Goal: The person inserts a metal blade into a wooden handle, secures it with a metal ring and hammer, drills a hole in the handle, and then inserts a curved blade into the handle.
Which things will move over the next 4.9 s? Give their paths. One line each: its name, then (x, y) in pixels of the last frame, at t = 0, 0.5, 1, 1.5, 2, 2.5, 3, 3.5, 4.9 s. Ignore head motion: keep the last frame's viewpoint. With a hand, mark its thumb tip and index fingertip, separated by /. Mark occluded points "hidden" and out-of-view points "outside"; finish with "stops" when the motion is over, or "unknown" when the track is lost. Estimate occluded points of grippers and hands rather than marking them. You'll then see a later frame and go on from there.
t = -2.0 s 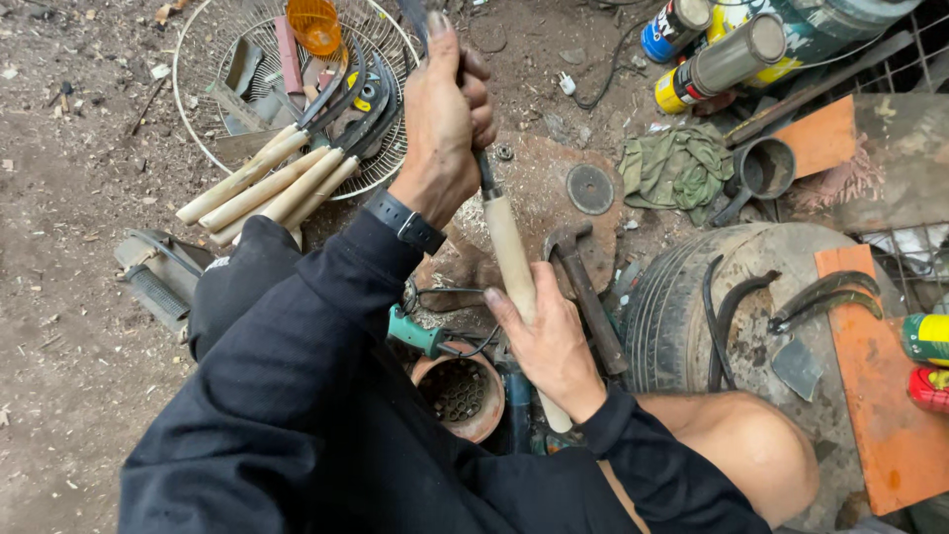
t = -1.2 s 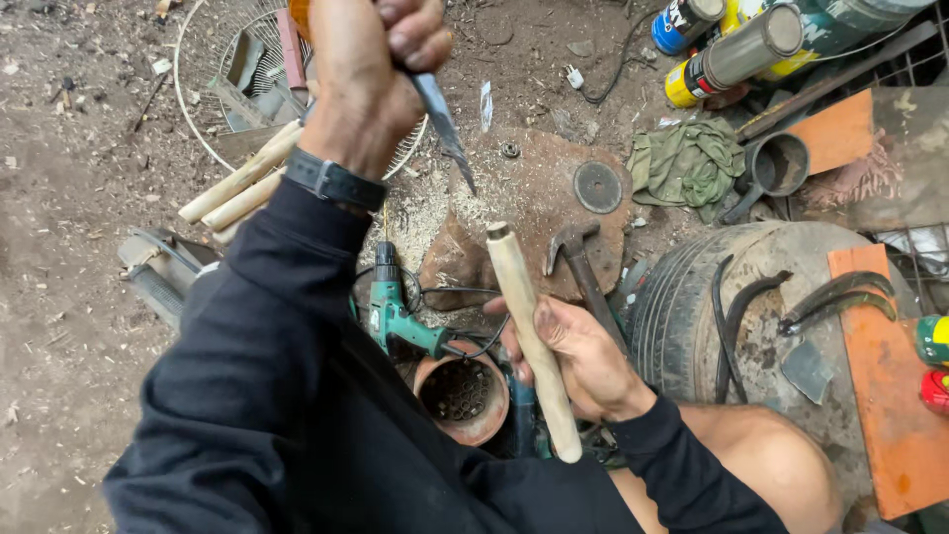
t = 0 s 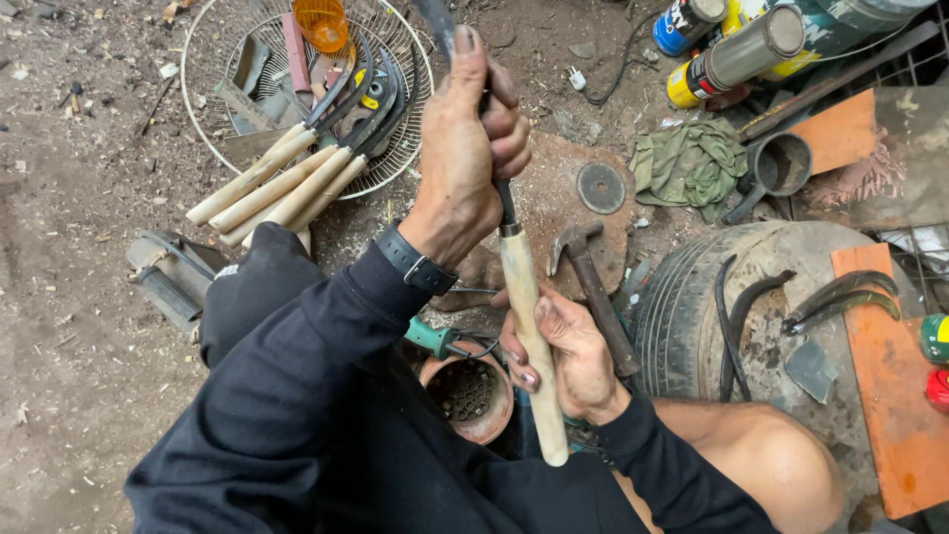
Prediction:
curved metal sickle blade: (463, 67) (468, 68) (537, 62) (527, 81) (455, 79) (460, 85) (510, 74) (594, 62) (546, 108)
pale wooden handle: (534, 347) (541, 353) (549, 344) (567, 346) (530, 348) (530, 353) (539, 336) (566, 312) (533, 360)
left hand: (456, 41)/(500, 100) (466, 49)/(505, 104) (434, 39)/(506, 70) (474, 85)/(516, 120) (437, 40)/(483, 80) (442, 48)/(482, 85) (439, 52)/(491, 84) (573, 172)/(584, 153) (532, 91)/(550, 145)
right hand: (549, 298)/(500, 300) (554, 294)/(501, 302) (541, 302)/(519, 283) (589, 269)/(521, 266) (512, 293)/(488, 297) (506, 296)/(489, 315) (543, 271)/(509, 294) (552, 272)/(542, 264) (491, 330)/(493, 322)

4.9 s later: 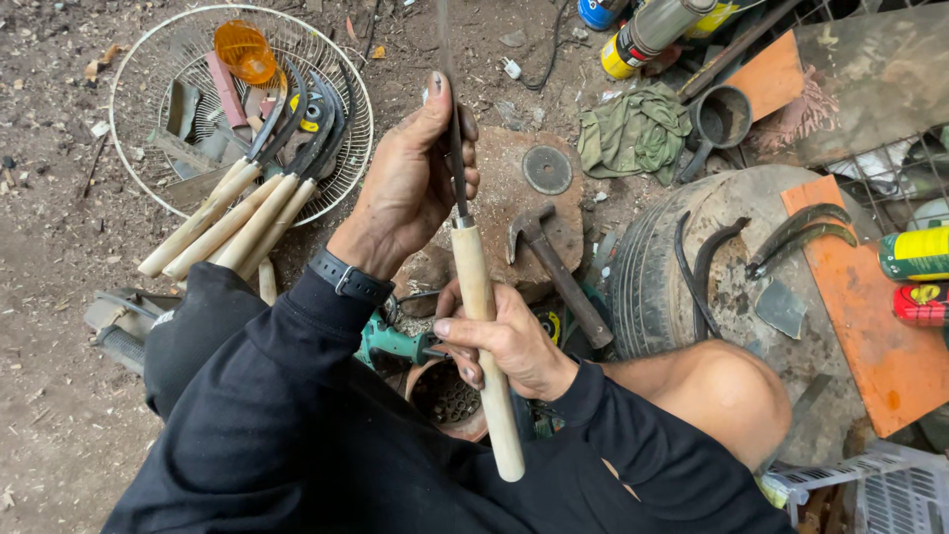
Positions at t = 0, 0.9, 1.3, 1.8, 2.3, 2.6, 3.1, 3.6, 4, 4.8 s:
curved metal sickle blade: (451, 96) (478, 56) (486, 59) (508, 56) (548, 51) (478, 12) (489, 13) (470, 38) (447, 40) (470, 29)
pale wooden handle: (486, 349) (505, 329) (500, 307) (491, 284) (486, 219) (481, 256) (505, 302) (525, 304) (516, 308) (495, 291)
left hand: (433, 82)/(464, 132) (447, 116)/(467, 135) (503, 165)/(506, 157) (524, 180)/(526, 171) (542, 160)/(548, 152) (495, 95)/(496, 97) (409, 39)/(460, 88) (411, 56)/(456, 93) (376, 40)/(435, 67) (377, 25)/(465, 52)
right hand: (439, 326)/(442, 318) (462, 281)/(469, 272) (462, 273)/(478, 255) (460, 266)/(474, 258) (472, 198)/(476, 200) (450, 224)/(464, 202) (479, 225)/(473, 194) (503, 192)/(474, 195) (492, 200)/(461, 201) (463, 235)/(461, 231)

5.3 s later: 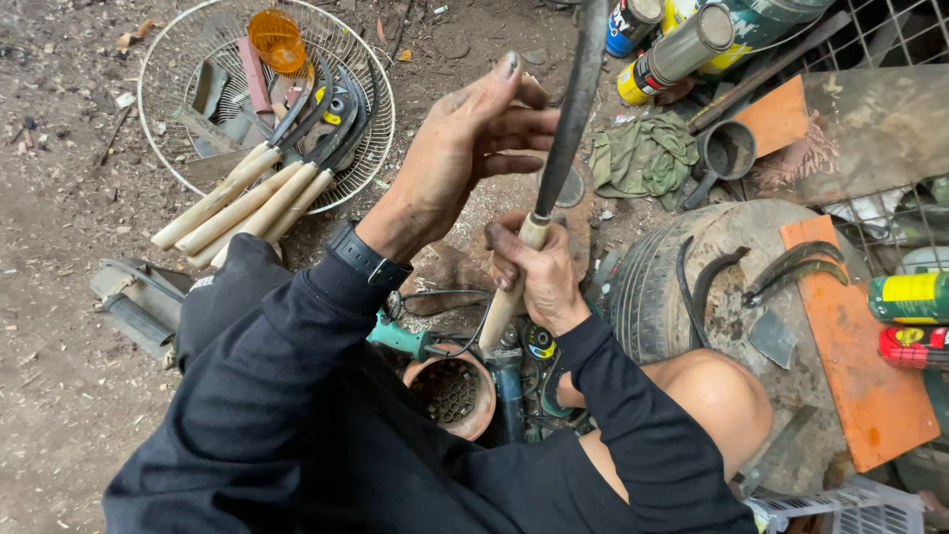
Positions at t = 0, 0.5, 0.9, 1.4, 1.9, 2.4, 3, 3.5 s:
curved metal sickle blade: (583, 74) (655, 66) (687, 55) (574, 22) (558, 62) (562, 76) (540, 29) outside
pale wooden handle: (510, 288) (535, 213) (546, 214) (572, 278) (582, 284) (561, 287) (516, 235) (518, 227)
left hand: (499, 66)/(543, 101) (465, 44)/(501, 81) (500, 84)/(513, 97) (537, 144)/(548, 142) (549, 159)/(550, 152) (550, 160)/(555, 155) (522, 156)/(528, 128) (508, 159)/(521, 142)
right hand: (496, 228)/(499, 234) (538, 162)/(549, 178) (528, 183)/(540, 184) (550, 197)/(550, 199) (573, 191)/(549, 202) (547, 204)/(532, 210) (497, 286)/(506, 247) (504, 283)/(505, 242)

